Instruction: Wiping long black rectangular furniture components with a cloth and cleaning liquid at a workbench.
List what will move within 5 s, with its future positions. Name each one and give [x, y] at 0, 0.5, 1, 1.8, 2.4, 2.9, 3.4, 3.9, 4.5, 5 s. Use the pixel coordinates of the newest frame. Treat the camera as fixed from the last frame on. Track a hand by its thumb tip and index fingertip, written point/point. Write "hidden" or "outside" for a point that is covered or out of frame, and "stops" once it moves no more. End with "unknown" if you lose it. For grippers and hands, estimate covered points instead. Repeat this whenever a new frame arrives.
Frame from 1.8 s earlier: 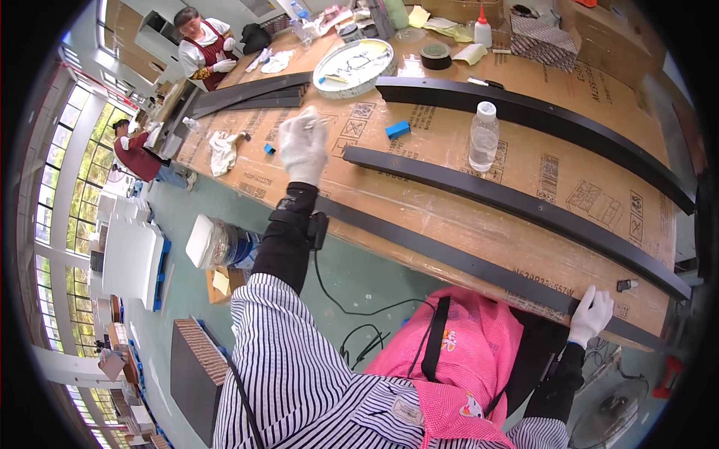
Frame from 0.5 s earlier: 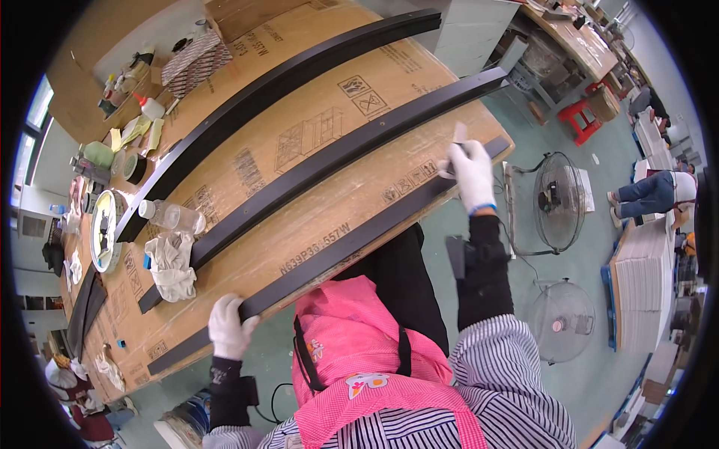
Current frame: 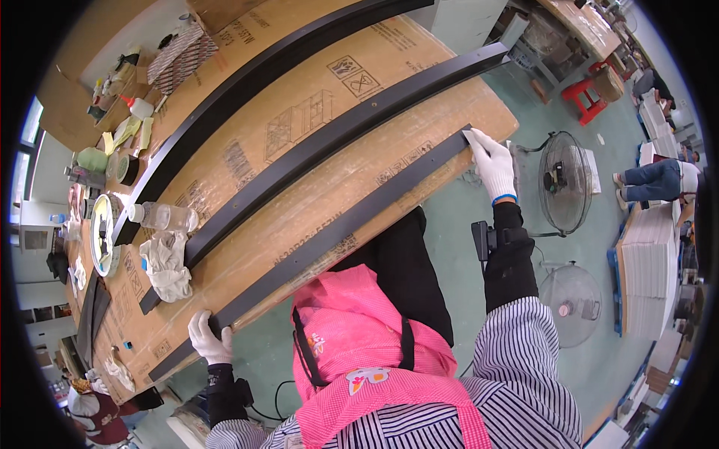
long flat black strip: [320, 244] [326, 241] [325, 242] [325, 242] [328, 241] [326, 245] [325, 245] [315, 254] [315, 253] [312, 258]
small piece of sandpaper: [466, 134] [464, 139] [420, 168] [419, 172] [489, 129] [465, 129] [466, 136] [409, 176] [419, 166] [374, 207]
right hand: [471, 140]/[472, 135] [465, 147]/[465, 138] [431, 177]/[423, 169] [434, 176]/[429, 165] [484, 134]/[485, 129] [467, 137]/[466, 128] [463, 145]/[463, 133] [416, 186]/[412, 173] [415, 183]/[412, 171] [380, 216]/[374, 200]

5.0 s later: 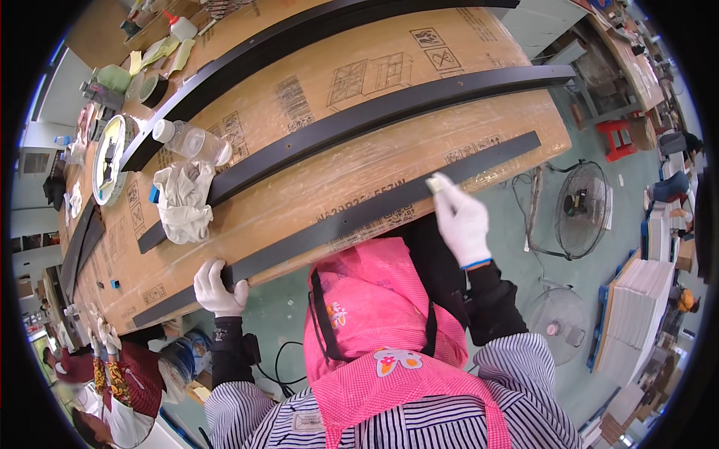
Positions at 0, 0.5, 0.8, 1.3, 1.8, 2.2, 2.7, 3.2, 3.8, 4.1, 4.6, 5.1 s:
long flat black strip: [346, 221] [348, 220] [349, 220] [348, 221] [347, 220] [347, 221] [347, 221] [349, 217] [419, 186] [441, 177] [450, 174] [443, 174]
small piece of sandpaper: [433, 183] [427, 190] [426, 192] [426, 192] [424, 192] [464, 165] [458, 167] [442, 169] [512, 143] [432, 171] [484, 148] [469, 154]
left hand: [240, 276]/[220, 261] [241, 276]/[220, 262] [242, 276]/[220, 262] [241, 276]/[219, 262] [242, 276]/[219, 262] [240, 276]/[220, 263] [242, 275]/[220, 262] [242, 278]/[227, 261] [343, 232]/[329, 214] [367, 223]/[353, 204] [355, 235]/[334, 199] [251, 281]/[233, 262]
right hand: [437, 194]/[434, 177] [432, 200]/[429, 181] [431, 201]/[429, 181] [430, 202]/[428, 182] [429, 202]/[428, 183] [460, 177]/[461, 162] [451, 179]/[452, 163] [431, 180]/[433, 168] [507, 146]/[507, 139] [445, 177]/[446, 164] [481, 156]/[481, 149] [456, 164]/[458, 156]

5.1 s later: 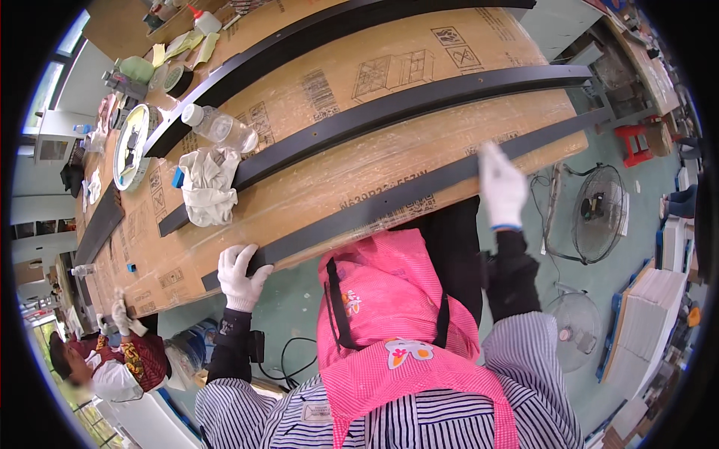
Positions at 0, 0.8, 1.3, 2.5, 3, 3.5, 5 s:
long flat black strip: [461, 169] [487, 153] [500, 143] [468, 158] [467, 159] [468, 157] [474, 153]
small piece of sandpaper: [485, 149] [396, 190] [458, 153] [321, 223] [290, 269] [328, 222] [303, 229]
left hand: [270, 269]/[253, 250] [354, 231]/[339, 211] [371, 226]/[354, 195] [303, 258]/[287, 234] [248, 248]/[268, 228] [239, 249]/[264, 225] [271, 207]/[305, 228]
right hand: [473, 159]/[476, 152] [432, 177]/[431, 167] [458, 163]/[461, 152] [335, 230]/[330, 217] [311, 270]/[302, 260] [340, 233]/[341, 230] [318, 238]/[312, 226]

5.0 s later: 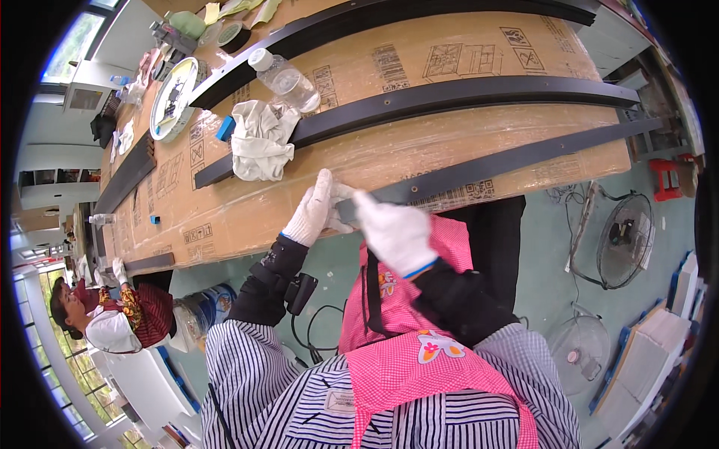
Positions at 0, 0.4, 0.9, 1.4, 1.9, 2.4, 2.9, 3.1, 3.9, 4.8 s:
long flat black strip: [537, 152] [530, 154] [545, 150] [531, 159] [488, 177] [494, 173] [482, 180] [452, 181] [458, 182] [450, 186]
small piece of sandpaper: [358, 196] [384, 186] [572, 141] [556, 144] [532, 148] [523, 149] [528, 151] [588, 147] [507, 161] [563, 137]
left hand: [326, 170]/[356, 198] [322, 164]/[360, 196] [355, 189]/[361, 200] [324, 222]/[332, 230] [241, 260]/[243, 266] [220, 235]/[227, 238] [406, 223]/[405, 193] [351, 230]/[350, 198] [422, 208]/[424, 178] [416, 209]/[412, 184]
right hand: [373, 208]/[369, 196] [389, 200]/[386, 185] [564, 140]/[567, 137] [554, 147]/[553, 148] [525, 159]/[529, 150] [519, 160]/[521, 154] [531, 164]/[531, 155] [574, 151]/[575, 147] [518, 173]/[517, 167] [557, 151]/[556, 147]

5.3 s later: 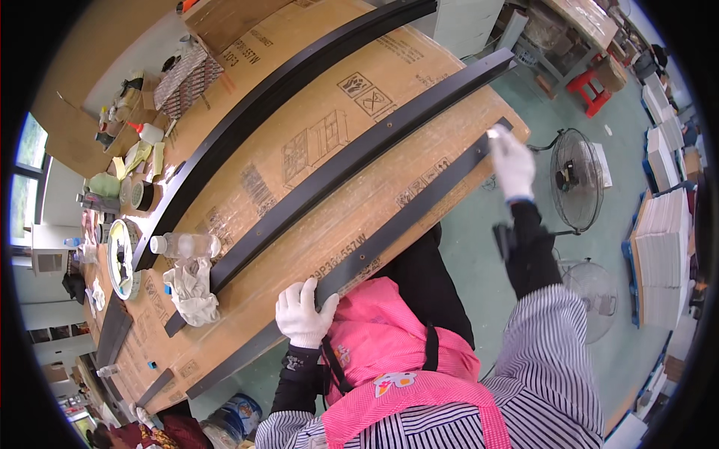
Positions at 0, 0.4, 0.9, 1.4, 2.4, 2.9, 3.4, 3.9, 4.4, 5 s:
small piece of sandpaper: [493, 132] [506, 117] [532, 113] [523, 112] [430, 186] [429, 179] [479, 144] [487, 135] [515, 120] [529, 111]
left hand: [331, 297]/[314, 281] [332, 296]/[314, 280] [328, 300]/[311, 283] [327, 299]/[311, 283] [326, 299]/[311, 282] [331, 295]/[312, 278] [330, 296]/[310, 277] [329, 299]/[300, 273] stops
right hand: [487, 145]/[487, 134] [504, 123]/[504, 116] [521, 116]/[522, 114] [520, 116]/[521, 115] [437, 199]/[431, 188] [439, 192]/[436, 185] [477, 151]/[477, 143] [481, 143]/[483, 142] [511, 128]/[513, 124] [522, 115]/[523, 109]

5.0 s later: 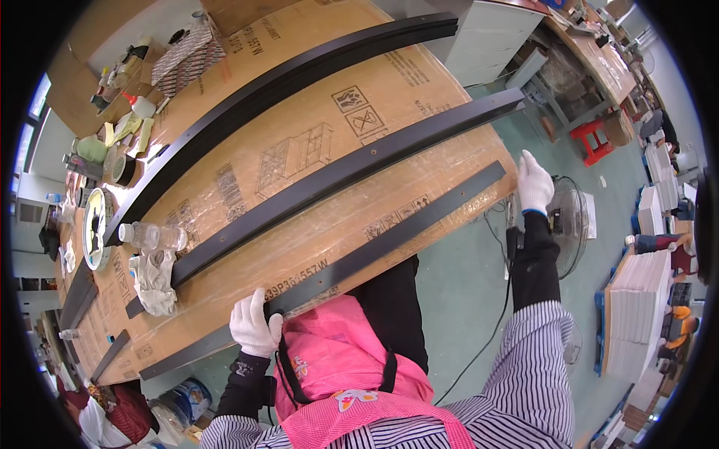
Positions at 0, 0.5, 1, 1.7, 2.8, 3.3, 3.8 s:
long flat black strip: [326, 278] [312, 282] [275, 299] [246, 346] [311, 292] [316, 282] [296, 281]
small piece of sandpaper: [522, 156] [497, 162] [254, 336] hidden hidden hidden hidden
left hand: [277, 312]/[259, 288] [274, 298]/[259, 282] [201, 299]/[209, 282] [257, 349]/[237, 335] [249, 339]/[224, 327] [241, 345]/[215, 335] [238, 337]/[216, 319]
right hand: [514, 159]/[517, 153] [496, 169]/[499, 161] [267, 337]/[261, 329] [250, 332]/[249, 340] [442, 193]/[439, 202] [394, 203]/[382, 201] [484, 147]/[486, 152]

